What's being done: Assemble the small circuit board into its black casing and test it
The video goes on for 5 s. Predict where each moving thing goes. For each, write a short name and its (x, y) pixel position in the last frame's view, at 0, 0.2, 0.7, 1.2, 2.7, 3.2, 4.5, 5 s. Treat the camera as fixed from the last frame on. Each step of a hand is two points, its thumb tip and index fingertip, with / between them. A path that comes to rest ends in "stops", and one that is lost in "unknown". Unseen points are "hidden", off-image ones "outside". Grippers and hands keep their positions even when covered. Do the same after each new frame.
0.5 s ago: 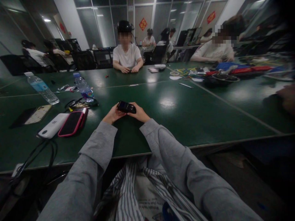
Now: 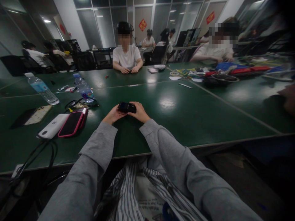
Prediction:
black plastic casing: (127, 107) (127, 108) (128, 107) (130, 104) (139, 103) (140, 102) (129, 108) (129, 109)
left hand: (120, 105)/(124, 106) (120, 105)/(124, 106) (118, 103)/(124, 105) (122, 109)/(123, 105) (124, 116)/(122, 110) (123, 115)/(123, 109) (118, 110)/(121, 103) (120, 108)/(121, 106)
right hand: (128, 114)/(129, 103) (129, 113)/(129, 104) (130, 111)/(130, 104) (131, 110)/(132, 102) (139, 105)/(142, 99) (142, 106)/(143, 99) (137, 105)/(136, 102) (139, 107)/(136, 105)

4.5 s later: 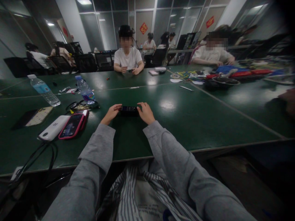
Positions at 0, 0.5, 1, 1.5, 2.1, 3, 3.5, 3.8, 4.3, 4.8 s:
left hand: (118, 112)/(122, 105) (120, 110)/(122, 108) (120, 111)/(122, 109) (120, 111)/(122, 109) (118, 103)/(120, 102) (120, 106)/(122, 105) (121, 109)/(122, 106) (120, 111)/(122, 108) (121, 111)/(122, 108) (120, 107)/(122, 105)

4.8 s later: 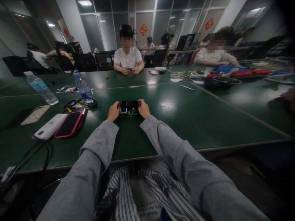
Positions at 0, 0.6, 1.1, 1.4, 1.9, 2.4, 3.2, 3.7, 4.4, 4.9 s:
black plastic casing: (130, 104) (129, 101) (130, 104) (129, 106) (129, 111) stops
left hand: (120, 105)/(122, 103) (118, 100)/(120, 97) (118, 103)/(121, 100) (118, 105)/(121, 102) (118, 111)/(121, 111) stops
right hand: (139, 104)/(137, 102) (140, 101)/(137, 97) (140, 106)/(137, 102) (141, 107)/(136, 104) (139, 111)/(136, 109) (139, 111)/(135, 107) stops

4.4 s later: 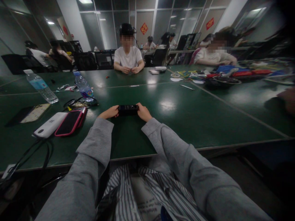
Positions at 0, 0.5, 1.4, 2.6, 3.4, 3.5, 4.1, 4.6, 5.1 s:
black plastic casing: (128, 109) (128, 109) (129, 100) (129, 105) (128, 100) (129, 100) (128, 104) (129, 105) (129, 108)
left hand: (118, 111)/(121, 111) (118, 111)/(120, 111) (118, 99)/(120, 95) (120, 107)/(122, 105) (118, 99)/(119, 97) (118, 99)/(120, 96) (119, 104)/(121, 102) (119, 104)/(121, 102) (119, 109)/(122, 105)
right hand: (139, 110)/(135, 106) (139, 110)/(135, 106) (139, 98)/(138, 97) (140, 106)/(136, 103) (139, 101)/(137, 97) (139, 100)/(137, 97) (139, 104)/(137, 101) (140, 105)/(137, 102) (139, 108)/(136, 105)

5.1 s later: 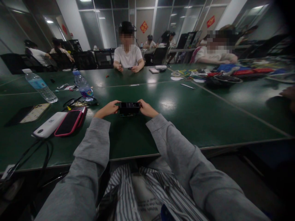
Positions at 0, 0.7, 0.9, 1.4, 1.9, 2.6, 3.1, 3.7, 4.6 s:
black plastic casing: (129, 107) (128, 109) (129, 108) (128, 108) (128, 108) (142, 97) (140, 102) (139, 99) (131, 104)
small circuit board with screen: (129, 114) hidden hidden hidden hidden (128, 109) stops
left hand: (118, 108)/(122, 104) (119, 109)/(121, 110) (119, 108)/(122, 108) (120, 107)/(122, 105) (117, 104)/(120, 103) (124, 105)/(122, 104) (124, 115)/(123, 108) stops
right hand: (139, 108)/(136, 105) (139, 110)/(135, 106) (139, 109)/(135, 105) (135, 102)/(134, 99) (131, 112)/(130, 103) (143, 100)/(147, 95) (140, 105)/(144, 97) (139, 103)/(143, 97) (132, 110)/(133, 97)

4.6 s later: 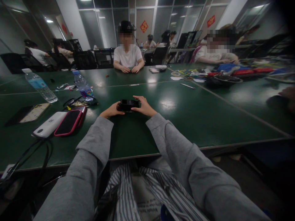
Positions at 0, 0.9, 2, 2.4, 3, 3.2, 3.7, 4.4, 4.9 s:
black plastic casing: (131, 104) (132, 102) (130, 103) (129, 105) (126, 106) (127, 105) (129, 100) (138, 102) (138, 102)
left hand: (125, 114)/(125, 104) (128, 106)/(126, 104) (127, 99)/(127, 101) (117, 97)/(129, 100) (117, 99)/(127, 99) stops
right hand: (132, 109)/(133, 97) (132, 108)/(135, 99) (131, 101)/(133, 101) (130, 102)/(131, 103) (128, 106)/(129, 104) (127, 107)/(129, 103) (128, 105)/(131, 97) (138, 102)/(142, 97) (140, 99)/(142, 96)

